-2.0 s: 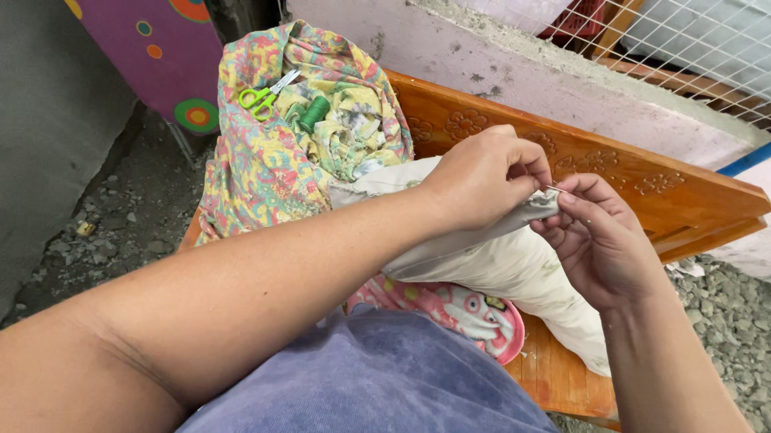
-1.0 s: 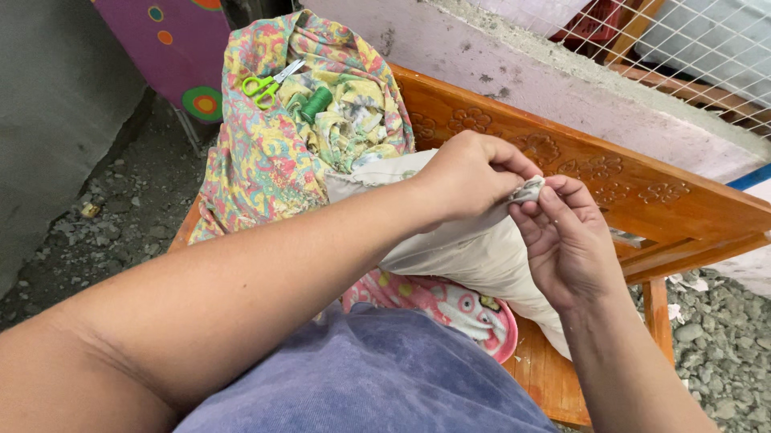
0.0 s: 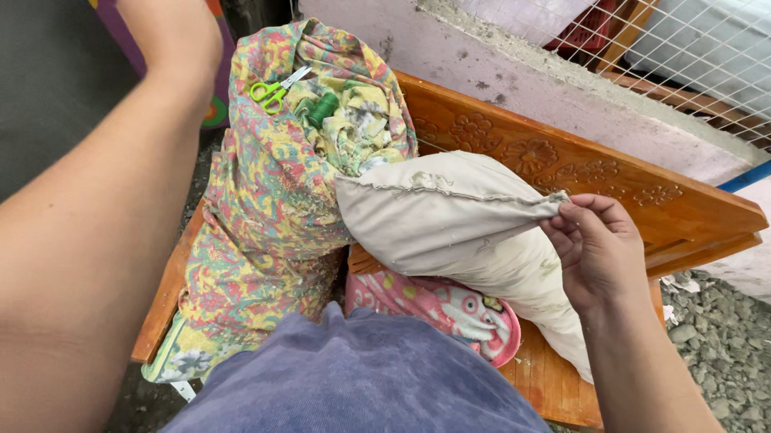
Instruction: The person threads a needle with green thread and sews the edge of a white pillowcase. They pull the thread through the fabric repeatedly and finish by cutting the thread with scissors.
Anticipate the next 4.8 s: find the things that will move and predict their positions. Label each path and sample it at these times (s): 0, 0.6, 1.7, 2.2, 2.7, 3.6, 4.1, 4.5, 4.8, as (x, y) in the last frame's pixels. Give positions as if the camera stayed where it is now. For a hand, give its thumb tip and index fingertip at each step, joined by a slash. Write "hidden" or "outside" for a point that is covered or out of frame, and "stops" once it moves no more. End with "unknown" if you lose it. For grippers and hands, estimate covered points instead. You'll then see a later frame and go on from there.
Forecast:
white pillow in pillowcase: (472, 235) (494, 265) (494, 259) (474, 238) (466, 234) (479, 266) (484, 271) (470, 261) (468, 262)
sewing needle with thread: (521, 142) (559, 194) (550, 185) hidden hidden (522, 226) (518, 228) (510, 222) (509, 221)
right hand: (568, 206)/(579, 199) (564, 192)/(574, 187) (539, 208)/(551, 203) (528, 222)/(526, 214) (532, 246)/(539, 248) (543, 234)/(543, 218) (527, 244)/(528, 230) (536, 232)/(534, 219) (531, 227)/(527, 218)

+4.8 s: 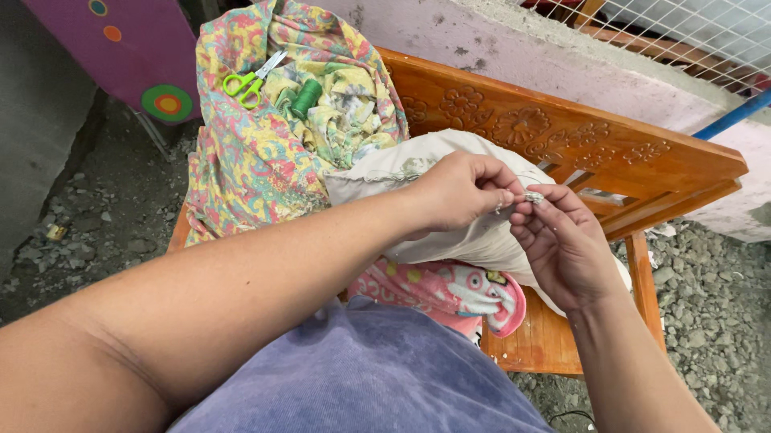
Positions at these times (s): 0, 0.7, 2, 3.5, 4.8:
white pillow in pillowcase: (479, 243) (477, 241) (552, 225) (629, 293) (526, 221)
sewing needle with thread: (518, 197) (508, 189) hidden (550, 182) hidden
left hand: (511, 199)/(518, 198) (506, 193)/(492, 180) (529, 163)/(519, 156) (551, 183)/(542, 176) (225, 71)/(213, 65)
right hand: (542, 202)/(537, 192) (519, 203)/(515, 192) (522, 168)/(513, 163) (553, 179)/(545, 179) (531, 192)/(520, 182)

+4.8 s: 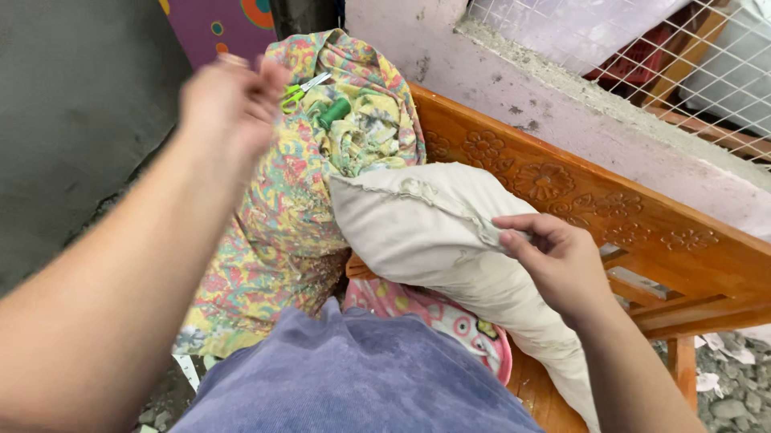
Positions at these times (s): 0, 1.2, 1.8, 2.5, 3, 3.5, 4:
white pillow in pillowcase: (470, 253) (462, 242) stops
sewing needle with thread: hidden hidden outside (194, 9) (130, 4) hidden hidden
left hand: (255, 68)/(246, 61) (148, 38)/(151, 42) outside (197, 13)/(202, 6) (125, 5)/(133, 15) (221, 139)/(227, 143) (251, 98)/(249, 96)
right hand: (505, 238)/(500, 227) (498, 237)/(497, 230) (378, 152)/(383, 127) (318, 178)/(314, 188) (421, 248)/(420, 244) (522, 275)/(508, 281) (486, 280)/(480, 276)

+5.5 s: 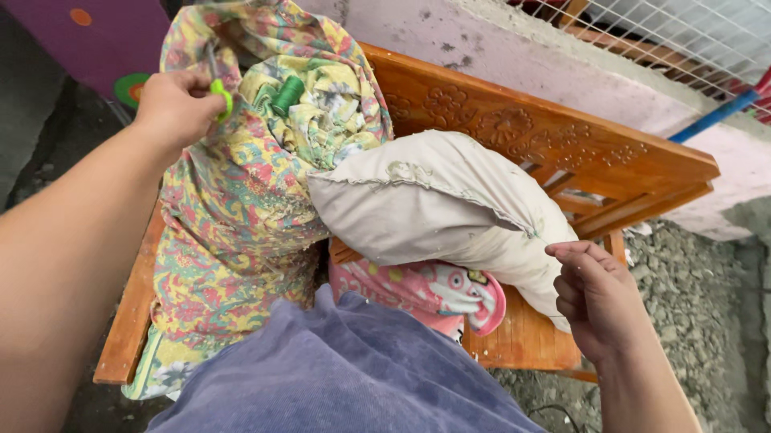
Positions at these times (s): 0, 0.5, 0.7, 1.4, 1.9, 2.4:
green-handled scissors: (218, 89) (539, 303) (578, 310) (704, 335) (756, 270) (686, 322)
left hand: (234, 104)/(228, 96) (542, 298)/(530, 299) (560, 302)/(553, 288) (596, 294)/(583, 274) (584, 231)/(580, 203) (609, 302)/(599, 280)
right hand: (562, 255)/(559, 253) (582, 238)/(582, 237) (585, 237)/(582, 237) (619, 240)/(607, 235) (605, 239)/(595, 237) (632, 217)/(621, 216)

